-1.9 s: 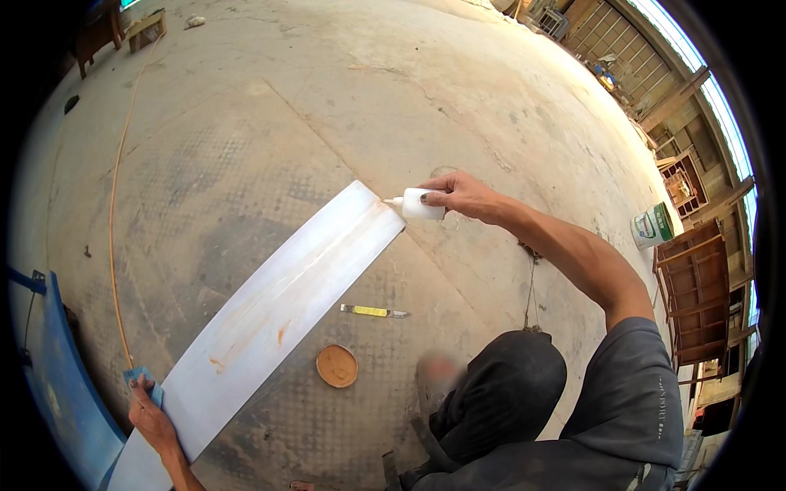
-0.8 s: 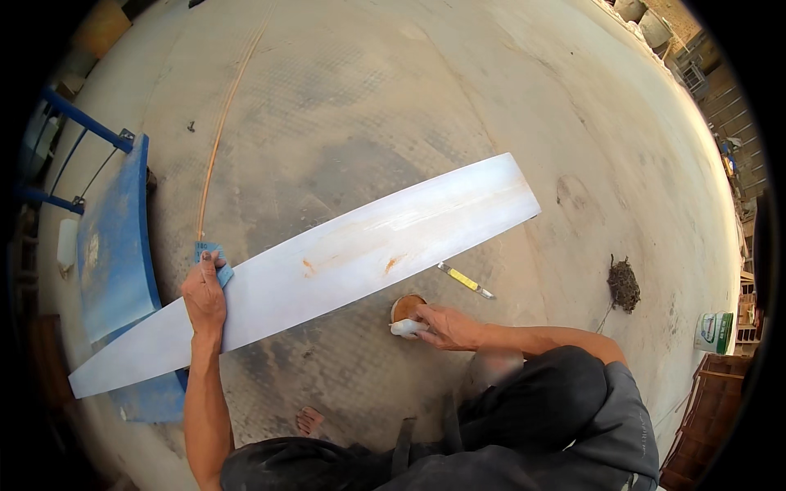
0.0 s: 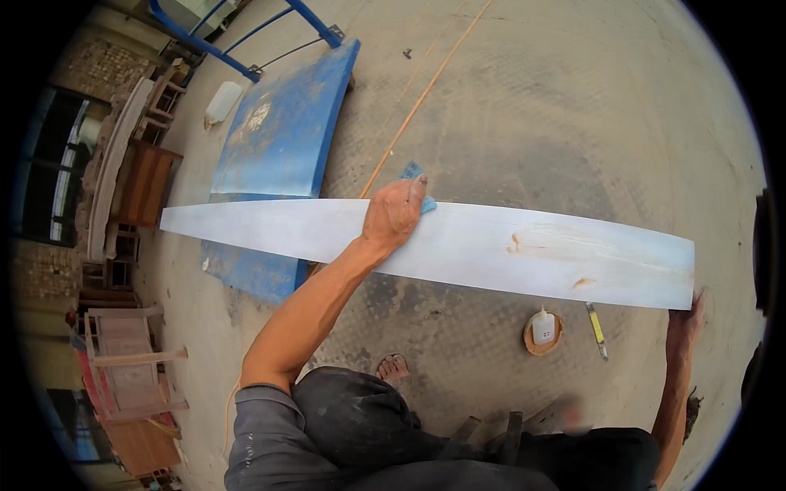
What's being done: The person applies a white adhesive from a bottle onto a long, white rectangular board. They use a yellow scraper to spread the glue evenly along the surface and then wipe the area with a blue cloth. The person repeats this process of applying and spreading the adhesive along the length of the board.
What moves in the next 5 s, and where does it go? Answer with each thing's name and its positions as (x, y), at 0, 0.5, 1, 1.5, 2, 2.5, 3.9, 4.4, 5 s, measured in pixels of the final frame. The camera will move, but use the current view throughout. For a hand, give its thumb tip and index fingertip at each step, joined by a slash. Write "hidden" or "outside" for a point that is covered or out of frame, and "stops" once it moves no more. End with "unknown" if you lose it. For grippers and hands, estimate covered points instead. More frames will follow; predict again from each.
long white board: (430, 242) (512, 258) (486, 264) (494, 256) (519, 249) (513, 246) (513, 251) stops
yellow scraper knife: (597, 329) (597, 329) (649, 323) (702, 312) (693, 302) (698, 305) (703, 296) stops
blue and white sandpaper sheet: (418, 187) (381, 187) (404, 169) (407, 186) (482, 186) (471, 191) (477, 192) stops
left hand: (421, 182)/(418, 191) (383, 191)/(380, 177) (406, 181)/(394, 192) (412, 184)/(394, 204) (492, 185)/(459, 204) (482, 186)/(460, 200) (485, 188)/(461, 206) stops
right hand: (702, 295)/(686, 277) (680, 301)/(662, 285) (581, 333)/(588, 321) (681, 331)/(692, 312) (671, 321)/(676, 298) (672, 318)/(676, 291) (680, 305)/(672, 287) stops

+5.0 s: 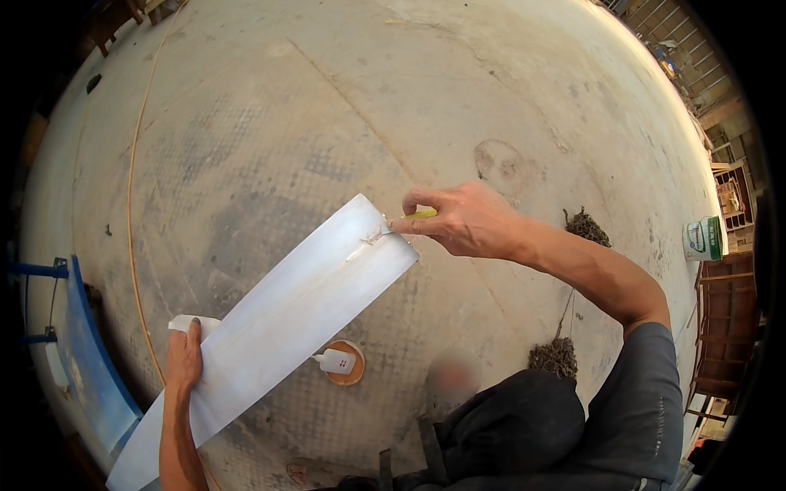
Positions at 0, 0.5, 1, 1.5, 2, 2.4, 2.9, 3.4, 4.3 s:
yellow scraper knife: (424, 215) (401, 230) (418, 218) (390, 238) (411, 222) (409, 225) (371, 254) (381, 247) (359, 269)
right hand: (433, 229)/(396, 230) (415, 240)/(377, 244) (426, 235)/(392, 237) (409, 247)/(367, 251) (425, 238)/(383, 240) (427, 240)/(384, 242) (395, 261)/(351, 268) (402, 258)/(361, 265) (382, 278)/(339, 286)

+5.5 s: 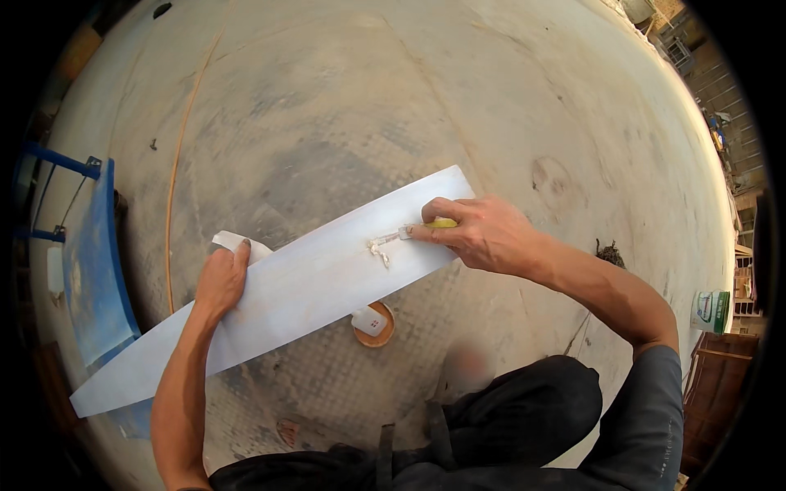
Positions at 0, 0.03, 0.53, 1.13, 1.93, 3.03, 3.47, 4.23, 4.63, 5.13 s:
long white board: (292, 284) (293, 283) (293, 282) (289, 284) (286, 287) (283, 294) (279, 298) stops
yellow scraper knife: (442, 223) (440, 225) (411, 237) (412, 239) (389, 249) (391, 249) (392, 248) (360, 262) (361, 262) (414, 242)
right hand: (439, 243)/(407, 239) (442, 243)/(409, 239) (428, 249)/(394, 244) (423, 254)/(390, 247) (406, 264)/(374, 257) (406, 265)/(373, 258) (401, 268)/(369, 258) (380, 278)/(347, 269) (381, 278)/(349, 269) (422, 257)/(384, 252)

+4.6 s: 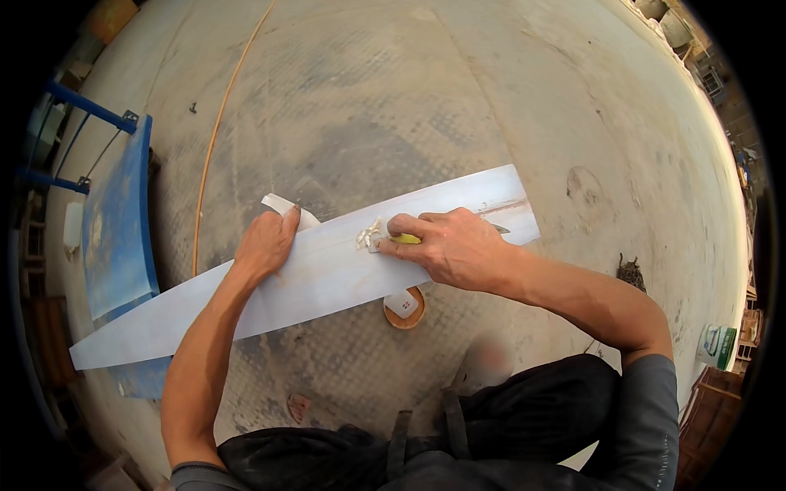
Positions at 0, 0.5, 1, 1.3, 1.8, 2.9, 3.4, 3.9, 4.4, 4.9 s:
yellow scraper knife: (409, 239) (463, 226) (438, 220) (435, 220) (443, 219) (413, 229) (427, 223) (418, 231) (401, 234) (414, 230)
blue and white sandpaper sheet: (289, 209) (289, 211) (240, 230) (246, 229) (244, 232) (250, 230) stops
left hand: (297, 209)/(282, 237) (297, 210)/(282, 237) (246, 219)/(238, 247) (250, 224)/(241, 251) (247, 222)/(242, 251) (250, 224)/(246, 254) stops
right hand: (427, 257)/(397, 245) (468, 242)/(434, 232) (450, 235)/(415, 225) (447, 234)/(414, 227) (453, 232)/(414, 226) (431, 242)/(398, 236) (440, 237)/(402, 232) (431, 243)/(395, 236) (417, 247)/(381, 240) (421, 245)/(382, 239)

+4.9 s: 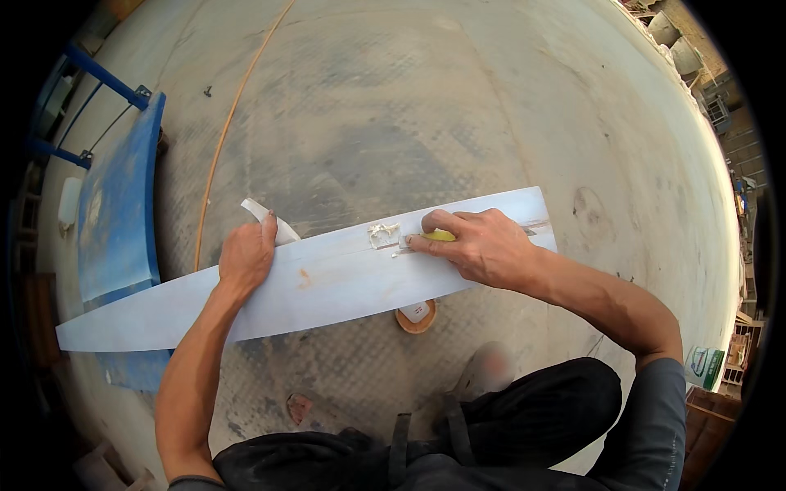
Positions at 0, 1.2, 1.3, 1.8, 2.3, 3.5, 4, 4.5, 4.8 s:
yellow scraper knife: (441, 236) (395, 238) (416, 238) (397, 241) (388, 241) (368, 245) (382, 241) (355, 252) (366, 252)
right hand: (446, 251)/(409, 242) (417, 251)/(375, 245) (425, 252)/(386, 245) (410, 256)/(376, 248) (405, 253)/(364, 247) (382, 260)/(350, 252) (390, 256)/(352, 251) (372, 265)/(338, 259) (384, 271)/(340, 264)

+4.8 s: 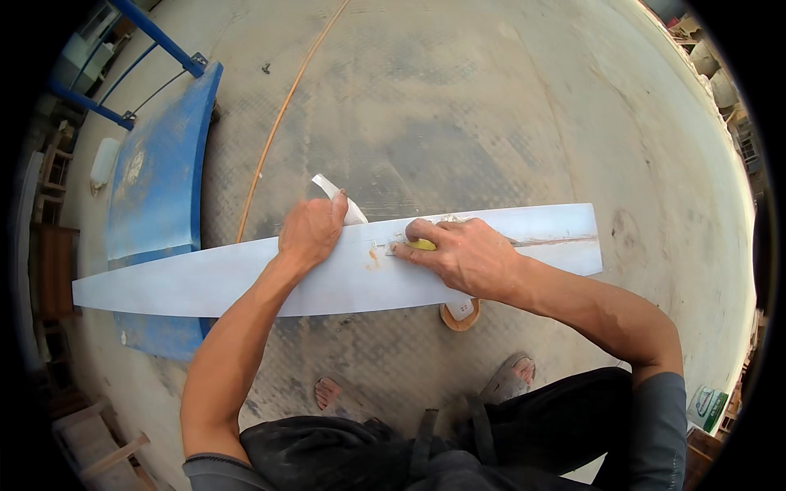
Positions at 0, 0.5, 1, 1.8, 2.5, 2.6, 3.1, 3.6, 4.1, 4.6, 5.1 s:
long white board: (371, 266) (345, 265) (362, 266) (345, 270) (322, 272) (319, 273) (327, 271) (334, 268) (321, 270) stops
white glue bottle: (459, 308) (459, 308) (459, 308) (459, 308) (459, 309) (458, 310) (449, 309) (446, 307) (451, 305) (413, 294) (387, 250)
yellow scraper knife: (425, 244) (448, 378) (429, 370) stops
blue and white sandpaper sheet: (339, 199) (256, 166) (232, 214) (240, 206) (245, 200) (242, 203) (240, 205) (239, 205) (246, 201) stops
left hand: (342, 193)/(328, 227) (255, 164)/(265, 193) (228, 195)/(232, 225) (236, 191)/(241, 222) (235, 190)/(250, 219) (236, 189)/(251, 220) (234, 188)/(248, 218) (233, 188)/(244, 217) (241, 190)/(253, 219) stops
right hand: (444, 264)/(404, 252) (449, 382)/(434, 374) (348, 331)/(349, 261) (475, 325)/(457, 314) (464, 318)/(468, 303) (468, 314)/(472, 300) (455, 311)/(454, 290) (460, 325)/(452, 317) (465, 320)/(453, 314) (426, 300)/(416, 293) (401, 269)/(381, 240)

